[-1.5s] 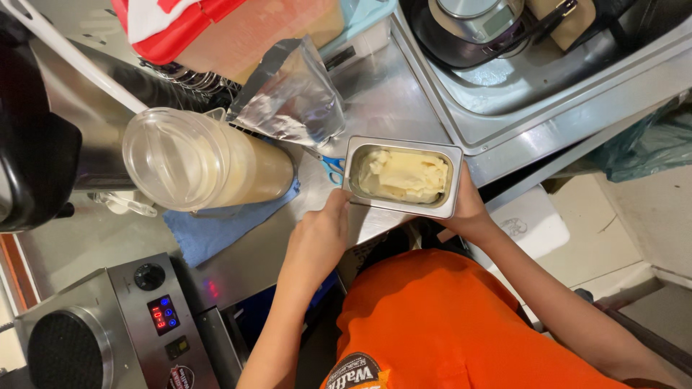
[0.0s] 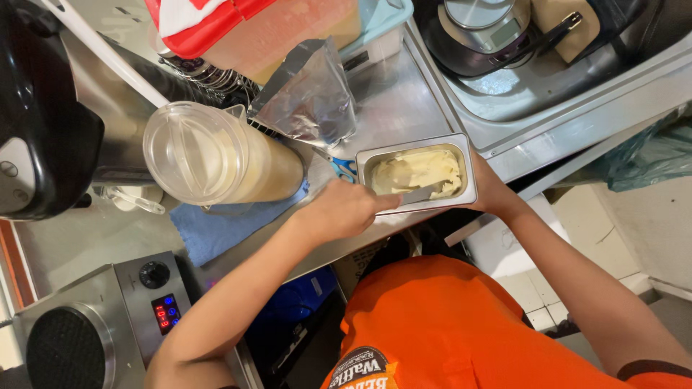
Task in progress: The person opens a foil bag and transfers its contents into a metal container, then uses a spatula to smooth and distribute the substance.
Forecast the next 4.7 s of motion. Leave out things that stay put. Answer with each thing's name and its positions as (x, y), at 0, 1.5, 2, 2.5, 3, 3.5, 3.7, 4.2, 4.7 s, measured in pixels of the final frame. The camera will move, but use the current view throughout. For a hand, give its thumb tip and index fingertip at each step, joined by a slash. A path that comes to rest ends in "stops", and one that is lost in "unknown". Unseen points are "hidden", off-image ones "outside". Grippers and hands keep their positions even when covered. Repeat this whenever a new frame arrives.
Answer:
rectangular metal container of butter: (416, 174) (416, 175) (393, 170) (387, 175) (385, 177) (386, 175) (381, 175) stops
narrow metal spatula: (402, 199) (371, 186) (361, 178) (372, 191) (368, 189) (360, 176) (370, 189) (364, 189) (335, 208)
left hand: (367, 214)/(398, 199) (344, 204)/(355, 188) (343, 205)/(353, 182) (371, 216)/(369, 197) (353, 222)/(362, 193) (341, 207)/(359, 176) (365, 219)/(367, 194) (346, 213)/(359, 189) (319, 233)/(323, 216)
right hand: (436, 205)/(435, 149) (436, 205)/(439, 147) (401, 223)/(422, 181) (416, 187)/(405, 194) (411, 191)/(403, 198) (411, 190)/(399, 193) (409, 190)/(397, 195) (407, 191)/(393, 194) (406, 189)/(392, 189)

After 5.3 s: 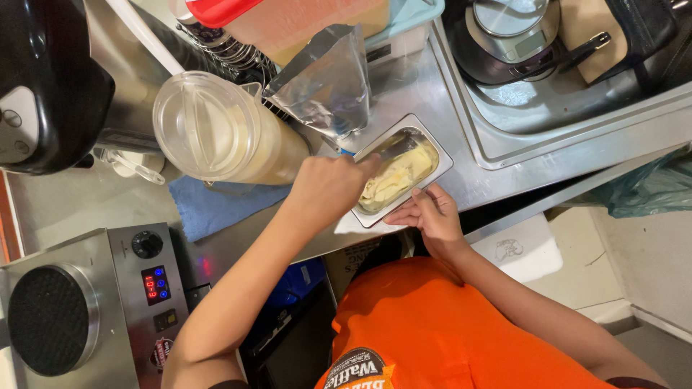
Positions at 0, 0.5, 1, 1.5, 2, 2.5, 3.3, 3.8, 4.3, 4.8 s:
rectangular metal container of butter: (394, 171) (394, 169) (395, 171) (382, 169) (376, 179) (341, 195) (336, 195) (331, 195) (333, 195) (337, 195)
narrow metal spatula: (377, 159) (337, 177) (360, 164) (336, 173) (334, 187) (339, 203) (321, 238) (338, 222) (329, 212) (309, 231)
left hand: (358, 173)/(371, 158) (312, 194)/(321, 187) (342, 175)/(345, 164) (320, 201)/(326, 171) (325, 221)/(328, 190) (339, 239)/(337, 209) (297, 271)/(316, 236) (315, 258)/(332, 225) (309, 250)/(324, 215) (285, 270)/(300, 231)
right hand: (415, 190)/(401, 189) (417, 188)/(404, 190) (421, 189)/(407, 189) (397, 210)/(376, 208) (392, 226)/(412, 172) (395, 199)/(387, 201) (386, 194)/(382, 197) stops

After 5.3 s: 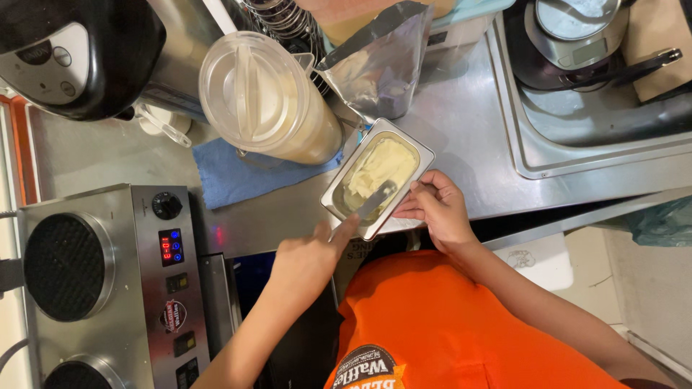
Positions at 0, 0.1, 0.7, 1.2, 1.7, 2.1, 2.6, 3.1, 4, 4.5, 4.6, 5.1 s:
rectangular metal container of butter: (378, 178) (379, 179) (368, 194) (368, 194) (361, 203) (356, 205) (357, 206) (358, 206) (362, 205) (362, 201) (363, 200) (387, 200)
narrow metal spatula: (358, 215) (350, 222) (348, 213) (351, 228) (342, 231) (360, 227) (345, 237) (333, 227) (362, 226) (364, 218) (370, 221) (369, 235)
left hand: (326, 246)/(352, 210) (316, 252)/(342, 217) (340, 237)/(338, 213) (347, 248)/(346, 226) (340, 258)/(335, 235) (357, 252)/(358, 229) (318, 265)/(337, 234) (317, 267)/(326, 232) (356, 256)/(357, 231) (359, 250)/(360, 218) (362, 253)/(367, 220) (351, 263)/(365, 233)
right hand: (415, 183)/(411, 185) (416, 183)/(412, 185) (431, 239)/(417, 245) (412, 226)/(405, 237) (411, 204)/(401, 203) (405, 207)/(394, 203) (406, 207)/(395, 201) (407, 206)/(396, 200) (406, 207)/(396, 203) (407, 205)/(396, 199) (407, 205)/(396, 198) (422, 170)/(420, 175)

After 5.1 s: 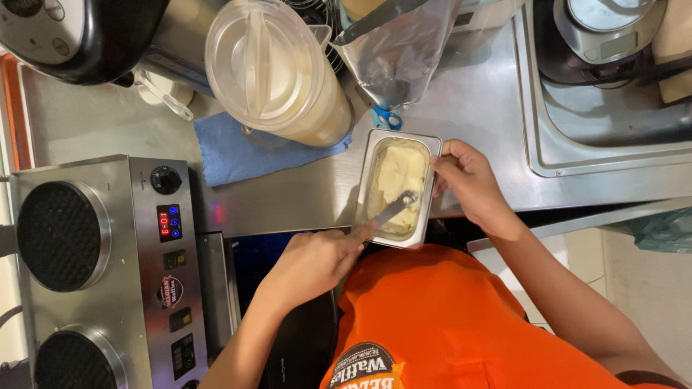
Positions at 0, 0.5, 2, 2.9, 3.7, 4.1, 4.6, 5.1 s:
rectangular metal container of butter: (399, 187) (403, 184) (408, 167) (409, 168) (408, 166) (402, 164) (409, 163) (425, 169)
narrow metal spatula: (375, 223) (376, 183) (392, 194) (397, 204) (366, 169) (382, 204) (377, 180) (417, 189)
left hand: (355, 250)/(372, 220) (368, 213)/(371, 188) (377, 217)/(387, 196) (375, 223)/(387, 207) (358, 198)/(364, 172) (375, 234)/(373, 207) (364, 209)/(372, 189) (392, 207)/(409, 191)
right hand: (434, 158)/(431, 163) (442, 189)/(438, 171) (455, 188)/(442, 172) (457, 182)/(443, 166) (455, 181)/(443, 169) (444, 188)/(436, 181) (469, 165)/(462, 153) (472, 166)/(480, 131)

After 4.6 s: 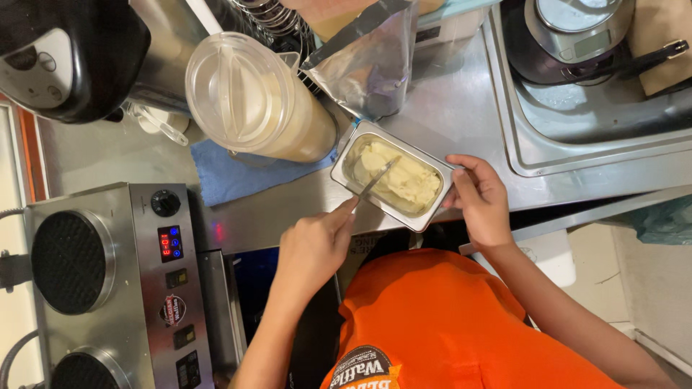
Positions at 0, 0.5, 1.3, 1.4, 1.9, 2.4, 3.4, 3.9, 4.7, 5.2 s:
rectangular metal container of butter: (394, 175) (405, 181) (411, 180) (413, 179) (429, 184) (426, 183) (426, 183) (424, 183) (426, 176) (428, 177)
narrow metal spatula: (362, 193) (401, 200) (396, 185) (402, 186) (397, 212) (394, 176) (404, 197) (392, 189) (401, 215) (418, 191)
left hand: (351, 223)/(358, 202) (377, 219)/(394, 203) (378, 206)/(388, 192) (380, 209)/(392, 192) (366, 230)/(391, 210) (377, 201)/(390, 180) (381, 217)/(397, 201) (366, 214)/(386, 192) (370, 225)/(399, 211) (405, 200)/(414, 187)
right hand: (456, 172)/(449, 160) (458, 173)/(464, 138) (464, 179)/(457, 156) (465, 171)/(461, 151) (461, 137)/(449, 131) (470, 177)/(469, 157) (464, 175)/(465, 158) (463, 173)/(464, 156) (457, 153)/(453, 135) (449, 146)/(442, 129)

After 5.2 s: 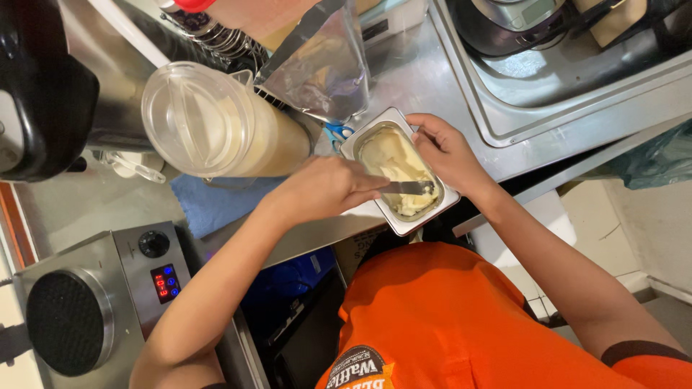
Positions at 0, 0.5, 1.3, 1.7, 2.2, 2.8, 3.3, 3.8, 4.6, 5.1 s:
rectangular metal container of butter: (399, 172) (401, 174) (400, 172) (402, 173) (398, 171) (395, 171) (385, 174) (375, 183) stops
narrow metal spatula: (386, 187) (358, 167) (348, 148) (388, 166) (338, 139) (336, 140) (342, 180) (363, 205) (322, 193) (319, 189)
left hand: (374, 198)/(381, 184) (347, 167)/(359, 164) (333, 144)/(351, 141) (375, 163)/(393, 163) (326, 134)/(342, 133) (324, 139)/(338, 134) (331, 209)/(338, 182) (339, 225)/(358, 200) (302, 215)/(316, 187) (286, 205)/(316, 183)
right hand: (412, 138)/(403, 123) (406, 138)/(395, 123) (403, 136)/(389, 122) (403, 135)/(391, 121) (401, 134)/(387, 123) (401, 134)/(391, 123) (420, 191)/(410, 183) (424, 202)/(414, 208) (426, 197)/(418, 207) (428, 196)/(418, 206)

